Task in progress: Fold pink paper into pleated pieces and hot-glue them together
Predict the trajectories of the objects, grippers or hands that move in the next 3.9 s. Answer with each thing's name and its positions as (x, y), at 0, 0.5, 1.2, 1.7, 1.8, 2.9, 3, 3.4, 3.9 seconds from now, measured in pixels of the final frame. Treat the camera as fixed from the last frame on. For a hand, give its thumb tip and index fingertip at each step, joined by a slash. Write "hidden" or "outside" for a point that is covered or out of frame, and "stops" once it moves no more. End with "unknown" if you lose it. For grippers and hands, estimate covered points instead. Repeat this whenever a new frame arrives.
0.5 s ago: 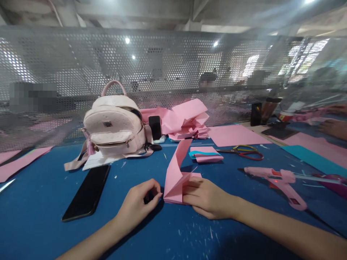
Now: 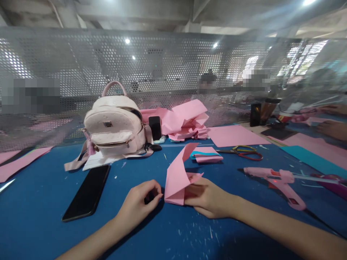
left hand: (159, 195)/(160, 197) (165, 204)/(164, 198) (163, 190)/(160, 198) stops
right hand: (191, 205)/(178, 203) (192, 201)/(181, 202) (187, 222)/(168, 199) (187, 221)/(169, 196) (187, 223)/(169, 197) (184, 212)/(174, 196) (185, 218)/(170, 201) (180, 222)/(165, 200) (180, 224)/(165, 195)

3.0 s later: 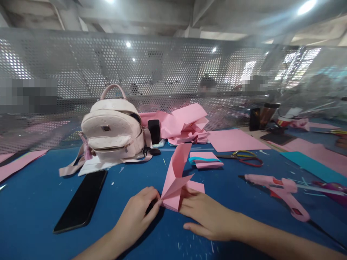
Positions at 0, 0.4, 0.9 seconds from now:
right hand: (185, 231)/(169, 212) (180, 236)/(164, 211) (179, 238)/(164, 206)

